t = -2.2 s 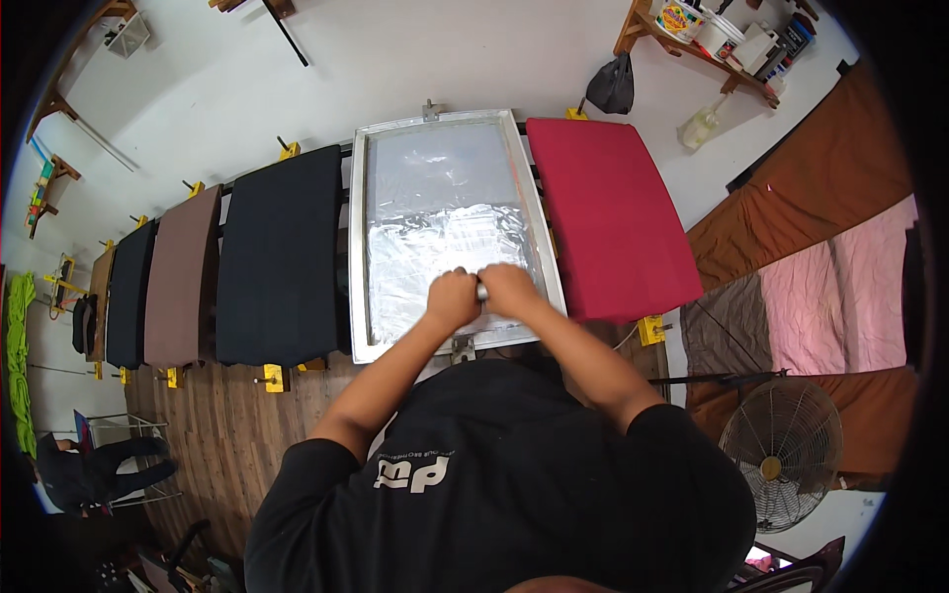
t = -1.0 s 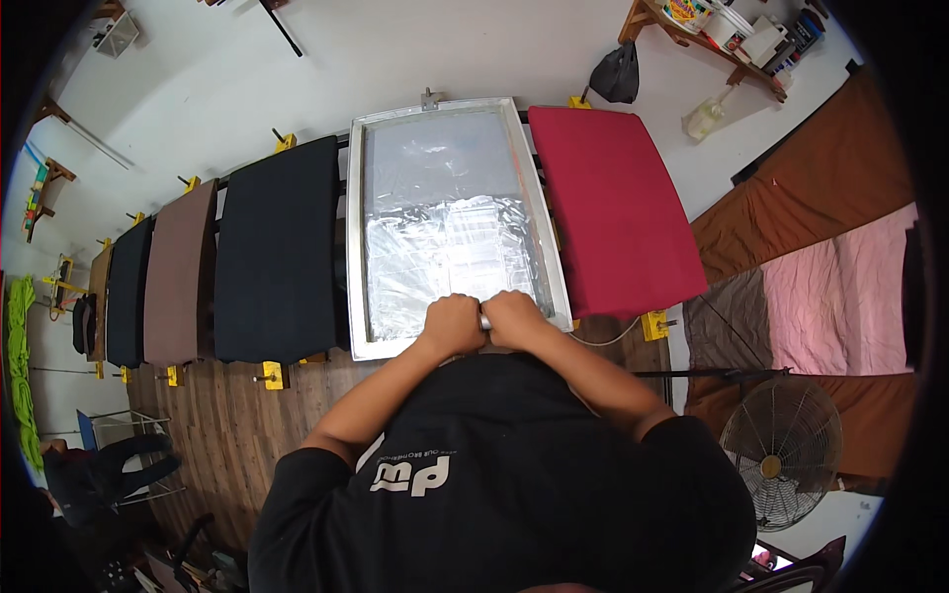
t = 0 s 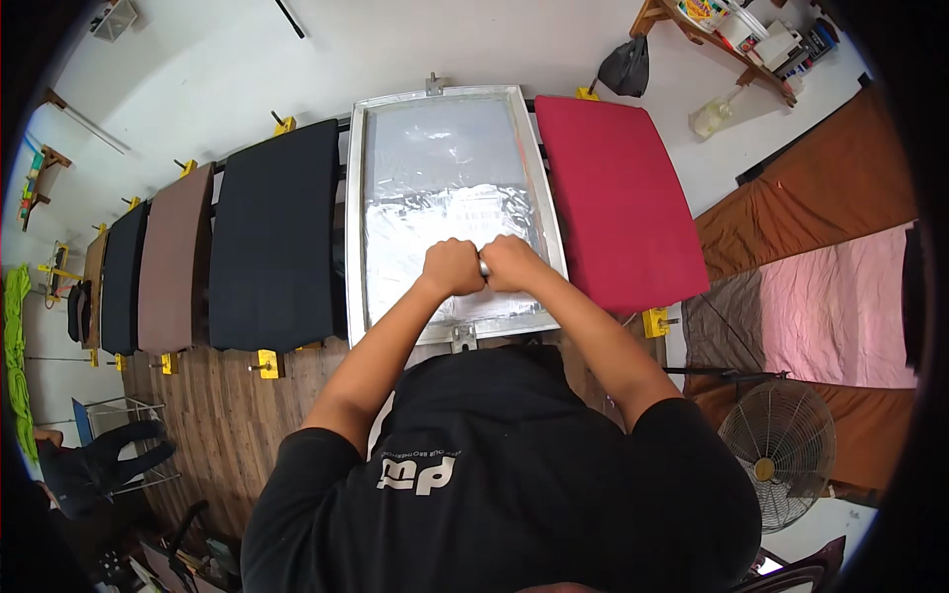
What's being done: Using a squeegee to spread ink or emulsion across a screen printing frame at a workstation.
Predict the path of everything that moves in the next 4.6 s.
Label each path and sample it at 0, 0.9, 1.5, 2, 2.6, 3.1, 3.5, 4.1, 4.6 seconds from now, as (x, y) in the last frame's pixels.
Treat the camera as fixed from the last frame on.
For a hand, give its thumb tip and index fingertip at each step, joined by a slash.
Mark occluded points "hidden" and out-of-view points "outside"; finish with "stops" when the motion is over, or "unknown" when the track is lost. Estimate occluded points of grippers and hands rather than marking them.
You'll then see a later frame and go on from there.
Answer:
metal-handled squeegee: (483, 268) (487, 306) (489, 309) (487, 306) (485, 280) (487, 267) (488, 297) (489, 298) (491, 267)
left hand: (475, 276)/(465, 269) (477, 317)/(470, 307) (479, 314)/(471, 304) (482, 308)/(474, 297) (476, 288)/(468, 280) (478, 274)/(473, 263) (475, 304)/(470, 297) (475, 302)/(471, 296) (480, 272)/(476, 264)
right hand: (496, 277)/(495, 268) (503, 314)/(498, 305) (504, 313)/(500, 303) (500, 311)/(498, 301) (498, 287)/(497, 279) (497, 276)/(493, 269) (501, 302)/(496, 293) (503, 301)/(499, 293) (500, 274)/(497, 265)

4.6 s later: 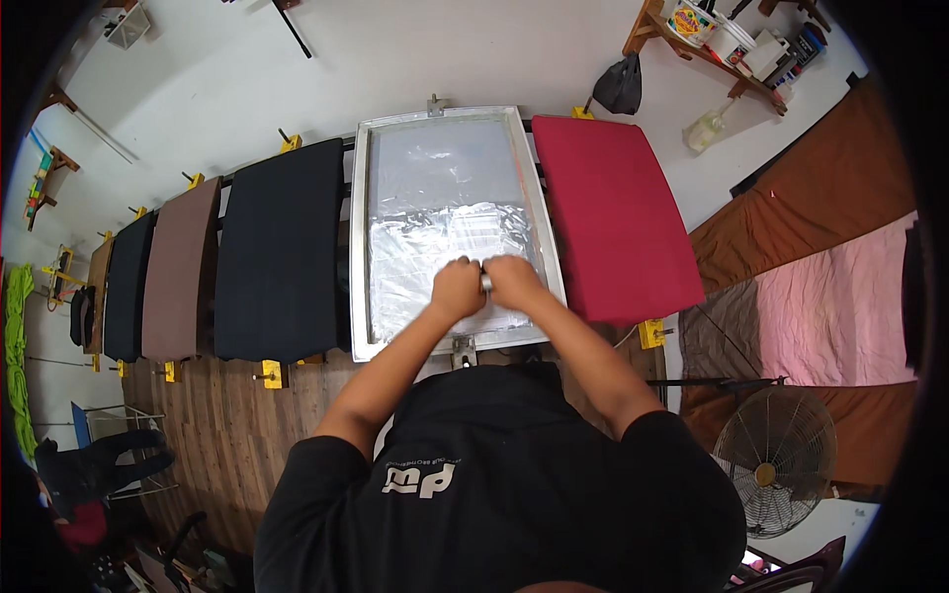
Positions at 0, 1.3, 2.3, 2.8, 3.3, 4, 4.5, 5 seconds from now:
metal-handled squeegee: (486, 283) (483, 297) (479, 275) (485, 294) (484, 319) (484, 321) (479, 310) (477, 267)
left hand: (477, 288)/(472, 280) (472, 308)/(468, 301) (468, 283)/(462, 278) (473, 303)/(467, 298) (471, 325)/(468, 318) (472, 326)/(468, 319) (470, 310)/(469, 302) (469, 274)/(467, 267)
right hand: (495, 289)/(492, 281) (497, 305)/(491, 296) (493, 283)/(489, 275) (496, 302)/(491, 292) (499, 323)/(493, 315) (498, 325)/(494, 316) (492, 311)/(488, 303) (490, 275)/(486, 269)

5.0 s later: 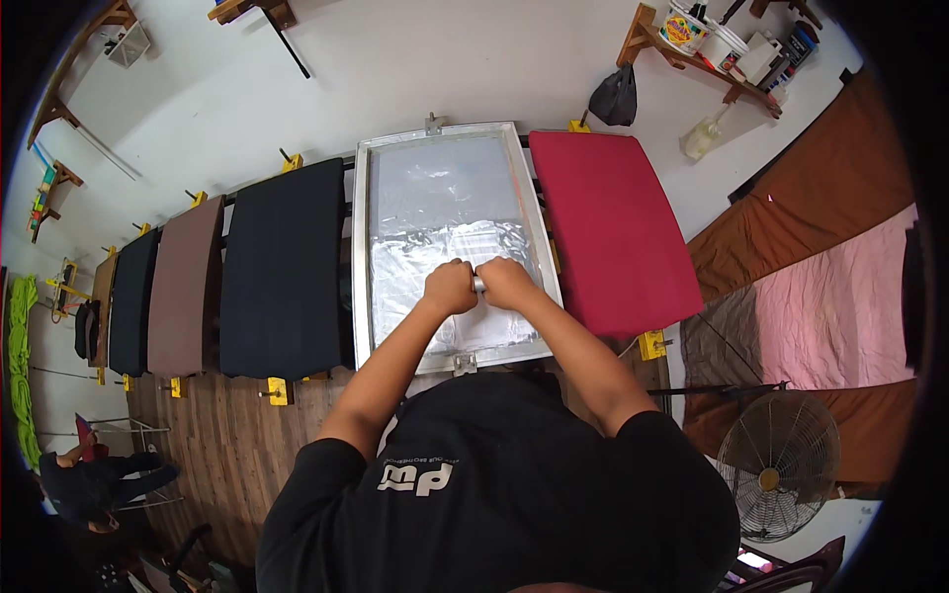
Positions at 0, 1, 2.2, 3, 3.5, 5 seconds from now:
metal-handled squeegee: (477, 285) (479, 325) (480, 304) (478, 287) (481, 323) (486, 364)
left hand: (469, 292)/(467, 285) (471, 324)/(469, 315) (470, 315)/(466, 310) (467, 299)/(465, 294) (470, 335)/(467, 328) (478, 370)/(473, 350)
right hand: (490, 292)/(486, 287) (492, 324)/(487, 316) (494, 315)/(488, 307) (493, 295)/(489, 289) (497, 330)/(492, 323) (498, 371)/(491, 347)

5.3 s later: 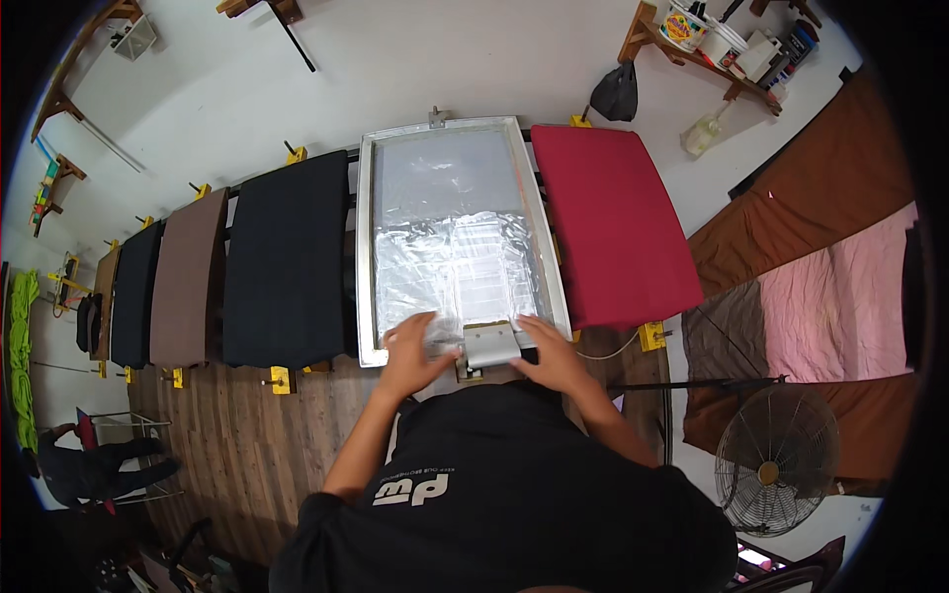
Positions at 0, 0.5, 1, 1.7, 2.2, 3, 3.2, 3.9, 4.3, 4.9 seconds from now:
metal-handled squeegee: (491, 342) (491, 342) (491, 342) (491, 342) (491, 342) (491, 342) (491, 342) (483, 335) (534, 290) (493, 271)
left hand: (454, 355)/(433, 319) (358, 339)/(362, 360) (347, 334)/(353, 360) (345, 332)/(352, 358) (346, 333)/(350, 360) (356, 339)/(359, 364) (359, 340)/(360, 364) (474, 340)/(460, 334) (364, 362)/(350, 353) (386, 335)/(362, 331)
right hand: (520, 359)/(524, 323) (563, 312)/(562, 328) (576, 306)/(578, 325) (575, 307)/(578, 325) (578, 306)/(581, 325) (566, 314)/(573, 331) (567, 314)/(575, 331) (494, 350)/(490, 332) (541, 292)/(546, 292) (500, 284)/(506, 277)

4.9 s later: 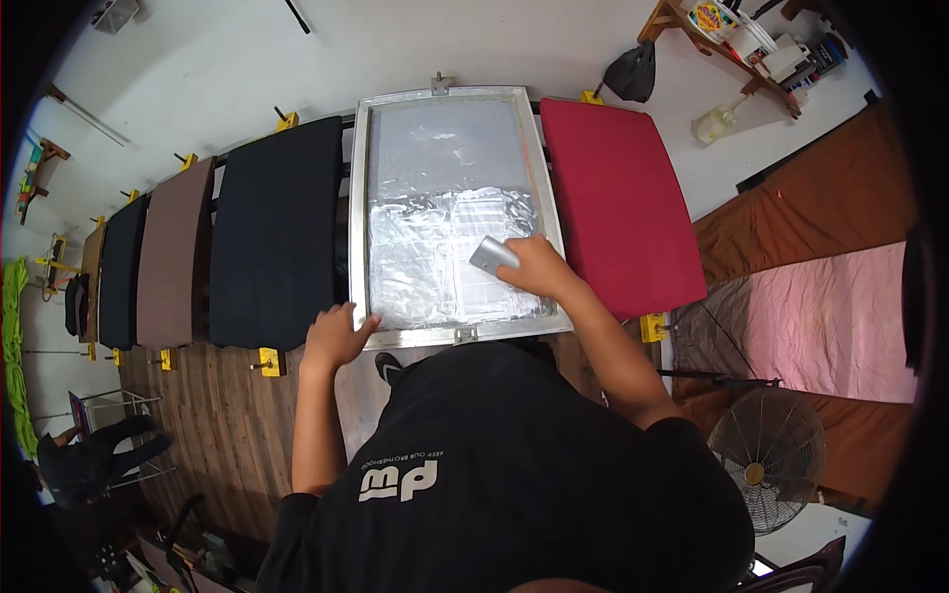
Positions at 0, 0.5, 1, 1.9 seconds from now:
metal-handled squeegee: (498, 258) (478, 260) (480, 254) (484, 292)
left hand: (380, 317)/(354, 311) (466, 275)/(463, 257) (476, 264)/(465, 255) (473, 296)/(470, 288)
right hand: (503, 267)/(508, 259) (490, 273)/(484, 257) (489, 263)/(482, 245) (495, 298)/(493, 288)

